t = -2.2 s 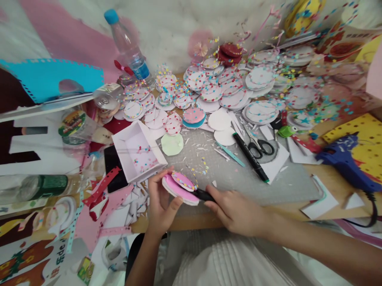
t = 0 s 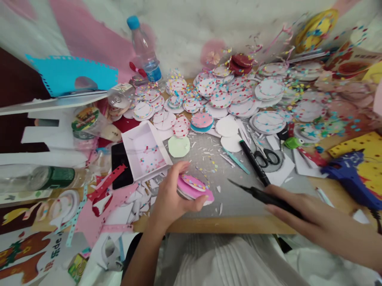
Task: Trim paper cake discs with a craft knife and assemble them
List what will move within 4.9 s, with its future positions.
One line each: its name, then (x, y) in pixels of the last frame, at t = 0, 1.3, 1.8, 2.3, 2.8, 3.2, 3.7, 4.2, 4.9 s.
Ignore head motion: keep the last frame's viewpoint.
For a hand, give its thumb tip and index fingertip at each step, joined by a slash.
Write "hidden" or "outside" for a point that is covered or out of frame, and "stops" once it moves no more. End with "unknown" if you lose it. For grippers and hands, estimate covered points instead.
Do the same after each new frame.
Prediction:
black craft knife: (270, 200) (234, 177) stops
large plain pink disc: (192, 191) (201, 196) (191, 199) (188, 199) (183, 205) (179, 209) (191, 195) (215, 199) outside
small pink and white disc with confetti trim: (195, 183) (205, 194) (203, 185) (215, 184) (222, 201) (258, 199) (240, 187) (218, 184) (189, 167)
tiny round pink spacer: hidden hidden (202, 189) (213, 186) (222, 206) (257, 205) hidden hidden (189, 167)
left hand: (204, 197)/(189, 164) (206, 201)/(198, 185) (190, 200)/(181, 184) (182, 202)/(173, 184) (172, 209)/(165, 194) (158, 234)/(148, 206) (178, 202)/(166, 181) (208, 193)/(215, 185) (185, 175)/(175, 168)
right hand: (267, 208)/(257, 193) (208, 200)/(201, 196) (211, 191)/(210, 201) (227, 185)/(218, 187) (229, 206)/(222, 198) (262, 208)/(253, 197) (237, 200)/(240, 182) (218, 199)/(215, 178) outside

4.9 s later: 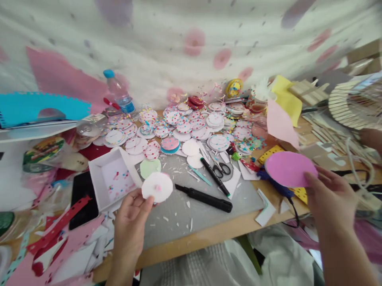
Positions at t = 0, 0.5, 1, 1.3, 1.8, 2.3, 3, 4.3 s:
black craft knife: (206, 199) (206, 199) (206, 199) (206, 199) (206, 199) (206, 199) (206, 199) (197, 184)
large plain pink disc: (291, 169) (273, 165) stops
small pink and white disc with confetti trim: (157, 188) (158, 203) (155, 204) (162, 202) (169, 206) (169, 204) (168, 205) (167, 181)
tiny round pink spacer: (157, 188) (157, 204) (155, 204) (166, 203) (169, 204) (171, 205) hidden hidden
left hand: (153, 195)/(145, 190) (151, 205)/(145, 196) (156, 206)/(150, 195) (164, 211)/(161, 195) (168, 215)/(167, 195) (166, 213)/(167, 197) (165, 208)/(167, 199) (159, 192)/(167, 182)
right hand: (302, 168)/(308, 165) (233, 190)/(232, 182) (202, 196)/(203, 189) (173, 211)/(176, 209) (172, 209)/(174, 216) (174, 209)/(177, 217) (179, 202)/(182, 202) (200, 187)/(194, 178)

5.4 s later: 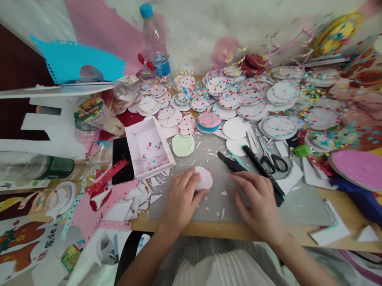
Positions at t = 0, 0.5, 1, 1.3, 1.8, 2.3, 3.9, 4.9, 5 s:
black craft knife: (238, 168) (242, 172) (225, 192) (230, 188) (233, 214) (234, 219) (227, 214) (222, 213) (222, 213)
small pink and white disc with confetti trim: (202, 179) (201, 180) (203, 186) (202, 186) (195, 186) (196, 190) stops
tiny round pink spacer: hidden hidden (204, 184) (202, 185) (200, 186) (198, 187) stops
left hand: (205, 189)/(201, 176) (203, 191)/(200, 175) (210, 203)/(197, 162) (212, 201)/(200, 169) (200, 198)/(191, 171) (195, 200)/(189, 177) (197, 208)/(188, 181) stops
right hand: (234, 188)/(229, 176) (243, 177)/(243, 167) (220, 185)/(219, 181) (224, 188)/(223, 182) (232, 219)/(221, 193) (234, 228)/(222, 196) (230, 219)/(211, 202) (229, 220)/(211, 195) (228, 220)/(211, 196)

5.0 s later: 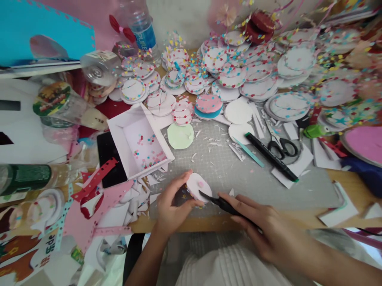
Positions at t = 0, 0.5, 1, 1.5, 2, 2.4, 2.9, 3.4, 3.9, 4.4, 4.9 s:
black craft knife: (233, 211) (234, 212) (232, 208) (231, 203) (228, 205) (227, 210) (227, 211) (244, 218) (241, 216) (237, 211) (233, 210)
left hand: (202, 203)/(189, 176) (200, 202)/(190, 176) (200, 201)/(189, 175) (200, 198)/(189, 173) (221, 214)/(187, 162) (224, 216)/(192, 170) (222, 214)/(192, 172) (215, 204)/(191, 171) (222, 221)/(192, 172) (227, 212)/(189, 170) (228, 214)/(196, 174)
right hand: (238, 215)/(217, 191) (241, 217)/(218, 193) (237, 214)/(216, 190) (237, 209)/(217, 188) (240, 216)/(221, 190) (250, 224)/(225, 199) (248, 224)/(225, 202) (253, 226)/(230, 197) (257, 222)/(230, 198) (252, 218)/(228, 194) (256, 216)/(226, 197)

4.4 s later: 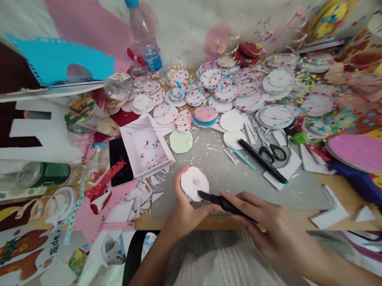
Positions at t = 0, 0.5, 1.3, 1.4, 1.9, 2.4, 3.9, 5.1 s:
black craft knife: (228, 205) (225, 205) (223, 205) (223, 205) (224, 208) (224, 208) (229, 215) (239, 193)
small pink and white disc with confetti trim: (195, 184) (197, 189) (198, 192) (198, 192) (199, 195) (200, 197) (206, 214) (207, 203)
tiny round pink spacer: (196, 182) (198, 187) (200, 190) (200, 191) (201, 195) (202, 198) (207, 216) hidden
left hand: (219, 207)/(187, 170) (219, 206)/(193, 173) (219, 209)/(201, 176) (219, 209)/(201, 176) (219, 212)/(204, 180) (220, 214)/(208, 183) (221, 250)/(222, 208) (208, 220)/(228, 206)
right hand: (242, 212)/(220, 190) (246, 211)/(219, 193) (249, 209)/(218, 193) (249, 209)/(217, 192) (248, 212)/(218, 197) (248, 210)/(218, 196) (248, 213)/(218, 206) (242, 195)/(223, 192)

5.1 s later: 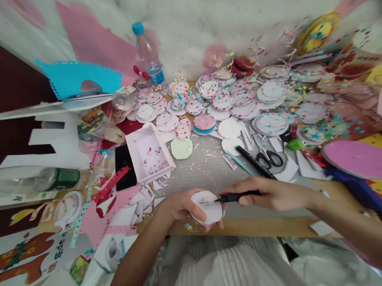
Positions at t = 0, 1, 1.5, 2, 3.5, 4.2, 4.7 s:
black craft knife: (234, 197) (246, 178) stops
small pink and white disc with confetti trim: (207, 207) (203, 204) (237, 190) (309, 168) stops
tiny round pink spacer: hidden hidden (332, 213) outside (208, 195) (205, 185) (213, 193)
left hand: (206, 222)/(226, 210) (209, 222)/(213, 201) (248, 199)/(256, 181) (358, 164)/(346, 138) (209, 196)/(203, 216) (201, 186)/(203, 198) (211, 191)/(212, 207)
right hand: (238, 199)/(221, 196) (210, 215)/(212, 215) (342, 222)/(332, 207) outside (210, 200)/(214, 212) (214, 189)/(218, 197) (214, 189)/(217, 202)

